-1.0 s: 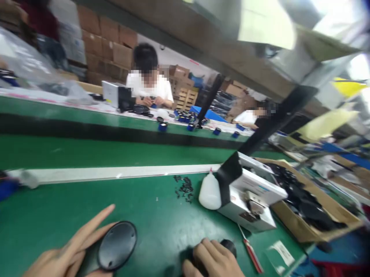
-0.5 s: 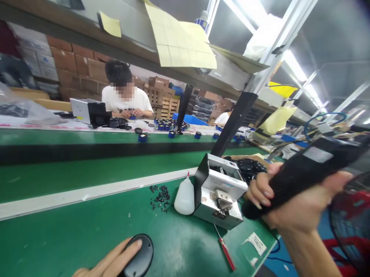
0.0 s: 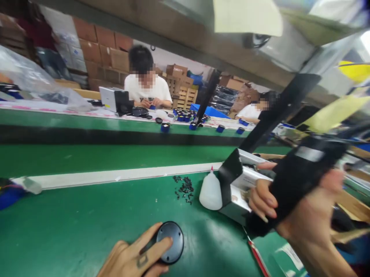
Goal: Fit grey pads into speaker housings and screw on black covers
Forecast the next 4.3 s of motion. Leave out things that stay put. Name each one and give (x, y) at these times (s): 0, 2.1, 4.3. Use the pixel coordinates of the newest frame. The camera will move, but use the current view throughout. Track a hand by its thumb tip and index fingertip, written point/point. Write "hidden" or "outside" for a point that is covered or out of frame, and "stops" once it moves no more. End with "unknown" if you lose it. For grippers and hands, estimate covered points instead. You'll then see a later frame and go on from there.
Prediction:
assembled speaker with black cover: (169, 242) (166, 233) (170, 239)
black electric screwdriver: (292, 185) (314, 168) (295, 185)
left hand: (156, 259)/(166, 240) (156, 245)/(153, 201) (159, 253)/(165, 218)
right hand: (344, 169)/(256, 162) outside/(282, 154) (353, 165)/(261, 166)

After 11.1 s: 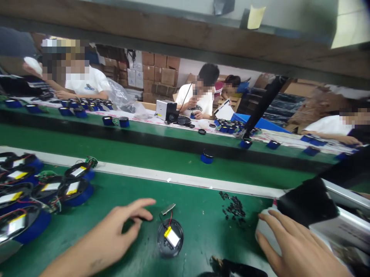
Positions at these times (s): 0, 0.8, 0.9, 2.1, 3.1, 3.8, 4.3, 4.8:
round grey pad: (169, 209) hidden hidden (173, 212) (193, 228) (192, 230) (190, 231) (192, 235)
left hand: (138, 230)/(156, 200) (178, 199)/(171, 204) (177, 203)/(174, 199) (171, 223)/(179, 207) (157, 266)/(178, 200) (168, 236)/(175, 227) (182, 231)/(188, 219) (169, 233)/(181, 222)
right hand: (261, 230)/(257, 218) (229, 210)/(226, 217) (225, 211)/(220, 217) (182, 211)/(181, 213) (187, 244)/(188, 235) (184, 243)/(179, 224) (178, 249)/(177, 228) (178, 251)/(177, 237)

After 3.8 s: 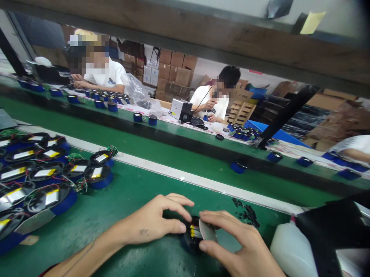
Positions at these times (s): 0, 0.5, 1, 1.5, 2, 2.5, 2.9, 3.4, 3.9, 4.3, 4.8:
round speaker housing with battery: (195, 235) (195, 237) (195, 235) (195, 235) (199, 235) (203, 236) (205, 236) (206, 233) stops
round grey pad: (207, 230) (205, 230) (206, 234) (210, 233) (213, 239) (213, 242) (212, 242) (209, 237) (204, 233) stops
left hand: (187, 230)/(195, 223) (198, 229)/(205, 218) (187, 228)/(199, 219) (187, 222)/(198, 227) (190, 219)/(196, 231) (191, 217)/(194, 225) (196, 219)/(193, 228) (195, 219)/(195, 225) (197, 217)/(197, 221) (200, 216)/(198, 221) (197, 217)/(197, 222)
right hand: (202, 240)/(198, 221) (198, 245)/(197, 224) (195, 246)/(194, 233) (202, 242)/(201, 229) (210, 255)/(208, 233) (212, 257)/(211, 237) (212, 254)/(212, 235) (208, 252)/(213, 233) (203, 242)/(208, 230) (204, 242)/(208, 231) (206, 240)/(207, 230)

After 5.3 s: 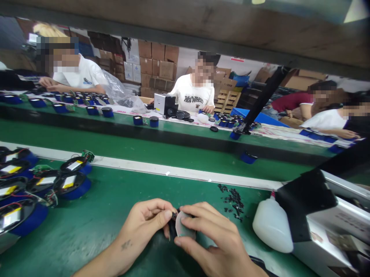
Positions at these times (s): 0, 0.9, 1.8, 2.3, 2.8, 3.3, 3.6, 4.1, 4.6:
round grey pad: (184, 226) (184, 230) (175, 222) (179, 221) stops
left hand: (177, 209)/(177, 215) (170, 217)/(180, 226) (172, 237)/(174, 198) (172, 224)/(179, 201) (174, 221)/(182, 207) (172, 222)/(183, 215) (174, 224)/(183, 216) (176, 221)/(183, 216) (173, 224)/(183, 218)
right hand: (179, 237)/(181, 226) (179, 239)/(180, 237) (176, 230)/(173, 225) (181, 230)/(172, 221) (185, 226)/(180, 213) (185, 224)/(182, 216) (184, 222)/(182, 215) (188, 226)/(181, 220) (189, 224)/(180, 219)

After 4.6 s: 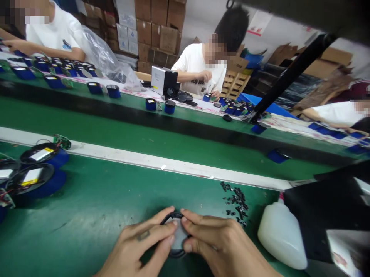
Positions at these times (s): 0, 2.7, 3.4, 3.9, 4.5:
round grey pad: (177, 234) (178, 223) (179, 225) (181, 229) (181, 229)
round black cover: hidden (273, 263) (227, 229) (228, 249) (164, 227)
left hand: (167, 235)/(179, 229) (173, 240)/(185, 227) (172, 230)/(185, 224) (157, 247)/(177, 210) (153, 241)/(163, 233)
right hand: (186, 239)/(175, 229) outside/(280, 263) (253, 257)/(220, 214) (248, 270)/(222, 221) outside/(185, 219)

